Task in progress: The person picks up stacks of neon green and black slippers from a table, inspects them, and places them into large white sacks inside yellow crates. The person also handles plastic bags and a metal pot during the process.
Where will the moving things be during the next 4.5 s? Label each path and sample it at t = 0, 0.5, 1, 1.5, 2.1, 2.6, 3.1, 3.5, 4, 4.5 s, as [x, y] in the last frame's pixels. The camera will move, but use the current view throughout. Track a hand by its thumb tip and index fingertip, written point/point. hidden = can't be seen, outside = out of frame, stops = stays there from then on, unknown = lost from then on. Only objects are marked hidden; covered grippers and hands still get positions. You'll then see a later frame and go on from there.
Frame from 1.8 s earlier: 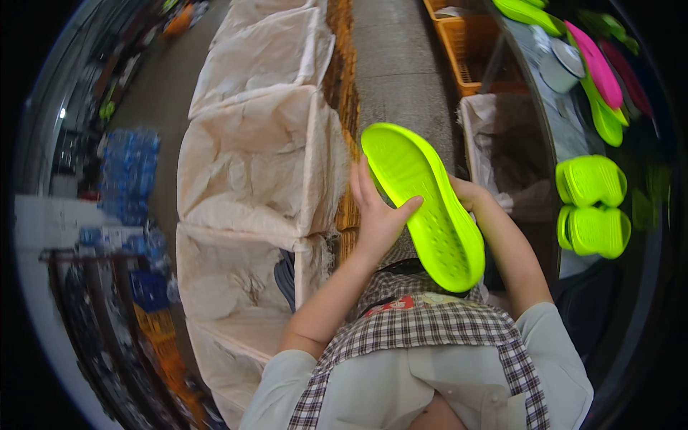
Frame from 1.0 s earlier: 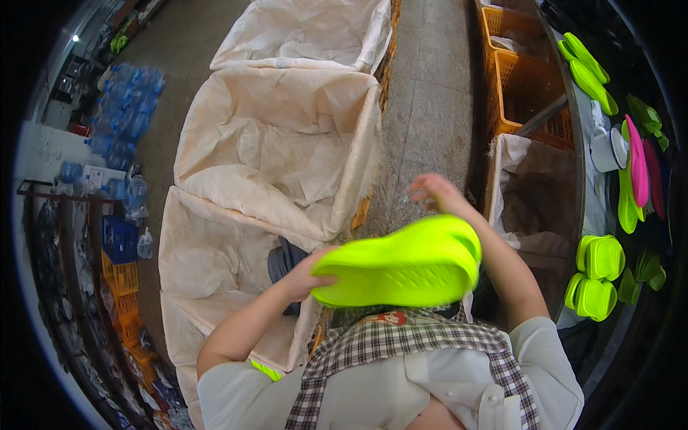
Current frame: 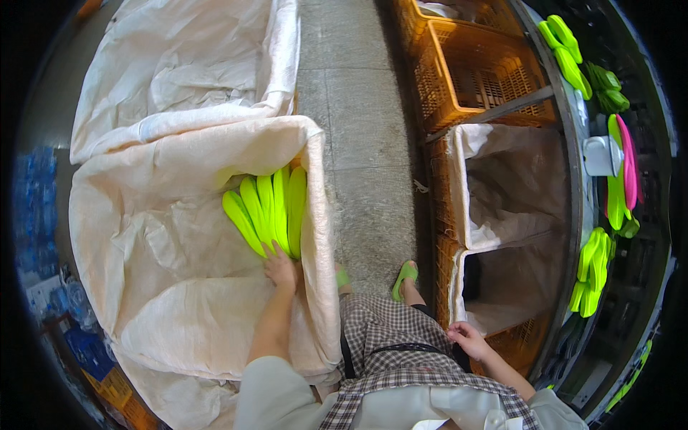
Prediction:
stack of neon green slipper soles: [269, 212] [253, 207] [258, 236] stops
stack of neon green slipper soles: [629, 226] [629, 226] [629, 226] [629, 226] [615, 231] [625, 254] [638, 302] hidden [666, 227] [641, 253]
left hand: [290, 256]/[272, 246] [277, 233]/[260, 214] [214, 195]/[173, 198] [421, 216]/[413, 180] [465, 222]/[475, 179] [471, 193]/[481, 143] [473, 209]/[489, 159] [579, 277]/[598, 218] [620, 194]/[604, 152] [577, 219]/[570, 170]
right hand: [449, 334]/[449, 330] [440, 332]/[441, 326] [631, 283]/[633, 280] [614, 220]/[608, 217] [611, 218]/[604, 214] [612, 275]/[609, 263] [603, 333]/[598, 323] [617, 325]/[621, 300] [571, 270]/[615, 236] [612, 284]/[617, 225]

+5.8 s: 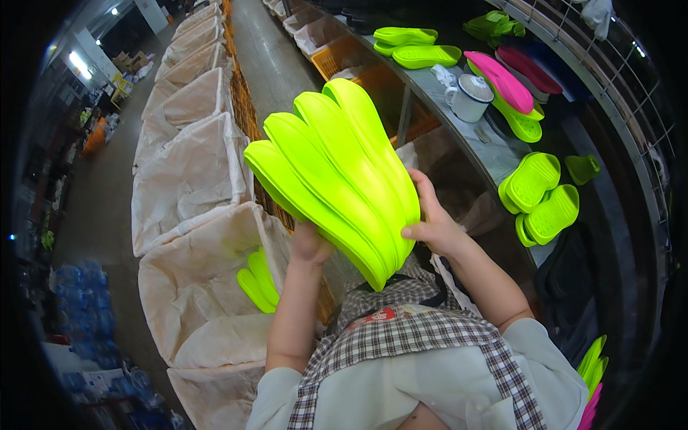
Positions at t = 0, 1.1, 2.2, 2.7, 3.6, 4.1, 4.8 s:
stack of neon green slipper soles: [339, 181] [392, 174] [373, 198] [364, 198] [322, 215] [357, 202] [361, 202]
left hand: [308, 204]/[329, 182] [365, 215]/[366, 195] [334, 201]/[353, 196] [329, 202]/[348, 199] [318, 205]/[339, 195] [320, 198]/[337, 188] [322, 200]/[336, 185]
right hand: [401, 229]/[398, 171] [419, 229]/[432, 167] [431, 186]/[424, 167] [446, 207]/[419, 186] [479, 184]/[435, 170] [421, 211]/[399, 190] [430, 212]/[402, 193]

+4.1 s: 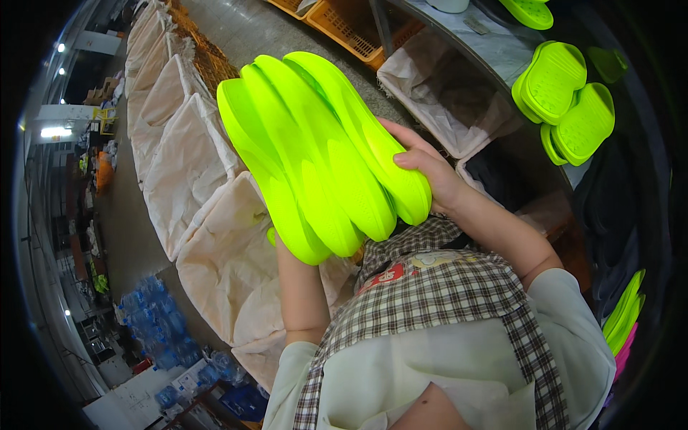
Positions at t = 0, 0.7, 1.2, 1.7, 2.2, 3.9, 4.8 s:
stack of neon green slipper soles: [323, 156] [328, 153] [337, 147] [359, 166] [380, 175] [185, 263] [272, 275]
neon green slipper sole: [554, 81] [554, 81] [554, 81] [554, 81] [554, 81] [198, 268] [276, 260]
left hand: [280, 165]/[299, 143] [280, 168]/[297, 141] [273, 163]/[291, 134] [292, 157]/[313, 136] [338, 158]/[362, 143] [201, 261]/[180, 276] [281, 267]/[259, 259]
right hand: [402, 148]/[374, 123] [420, 142]/[381, 123] [428, 138]/[378, 135] [422, 154]/[383, 140] [431, 167]/[413, 153] [238, 259]/[224, 252] [313, 246]/[297, 258]

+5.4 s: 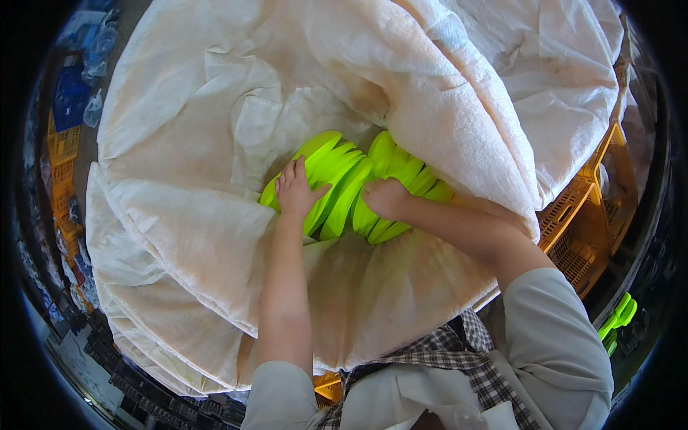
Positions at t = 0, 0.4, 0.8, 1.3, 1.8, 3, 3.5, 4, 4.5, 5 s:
stack of neon green slipper soles: [314, 181] [306, 182] [310, 189] [321, 214] [317, 193] hidden hidden hidden outside outside
neon green slipper sole: [346, 199] [326, 208] [336, 216] [336, 216] [336, 216] hidden hidden hidden hidden hidden
left hand: [329, 186]/[299, 156] [303, 174]/[297, 163] [275, 206]/[265, 225] [238, 137]/[240, 137] [323, 205]/[297, 198] [550, 325]/[572, 298] [543, 350]/[565, 341] outside/[546, 408] outside/[548, 429] outside/[555, 411]
right hand: [369, 214]/[365, 197] [341, 210]/[326, 176] [306, 185]/[288, 160] [323, 206]/[311, 187] [322, 205]/[306, 176] [497, 412]/[495, 417] [493, 411]/[493, 408] outside/[485, 422] [491, 408]/[502, 391] [505, 419]/[516, 411]

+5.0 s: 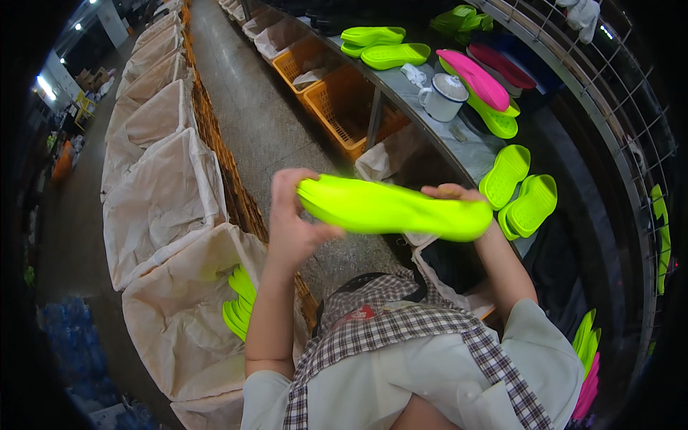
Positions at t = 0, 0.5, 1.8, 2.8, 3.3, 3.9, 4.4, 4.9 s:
neon green slipper sole: [392, 209] [397, 182] [515, 171] hidden hidden hidden hidden hidden
stack of neon green slipper soles: [466, 23] [466, 23] [466, 23] [466, 23] [466, 23] [462, 24] outside outside
left hand: [345, 225]/[312, 171] [307, 185]/[332, 185] [488, 207]/[499, 200] [286, 142]/[290, 134] [279, 122]/[282, 119] [281, 109]/[283, 107] [261, 105]/[267, 100] [257, 31]/[257, 28]
right hand: [469, 190]/[440, 183] [483, 167]/[468, 169] [545, 225]/[547, 220] [416, 28]/[422, 27] [481, 46]/[487, 58] [491, 55]/[496, 59] [431, 37]/[430, 43] [301, 31]/[314, 32]

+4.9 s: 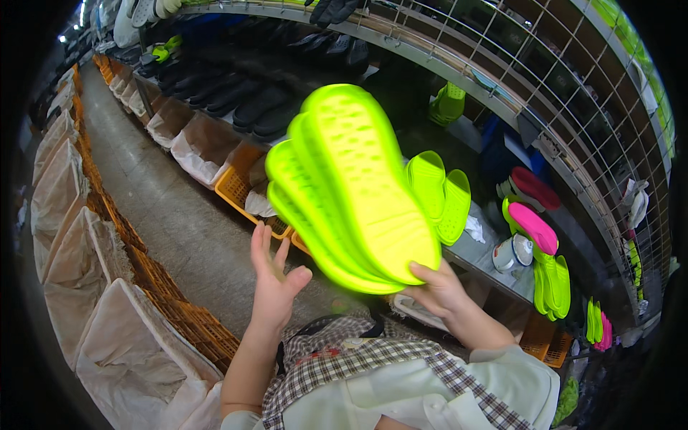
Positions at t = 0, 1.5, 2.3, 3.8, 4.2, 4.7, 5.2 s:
stack of neon green slipper soles: [353, 191] [228, 279] [237, 276] [267, 270] [250, 275] [246, 281] [251, 289]
left hand: [304, 265]/[260, 226] [219, 275]/[243, 248] [215, 274]/[236, 250] [227, 279]/[244, 261] [222, 289]/[240, 271] [230, 306]/[241, 280] [247, 324]/[250, 289]
right hand: [413, 266]/[405, 241] [284, 268]/[268, 237] [278, 283]/[274, 238] [289, 264]/[273, 218] [307, 231]/[286, 235] [318, 278]/[291, 243] [327, 299]/[301, 251]

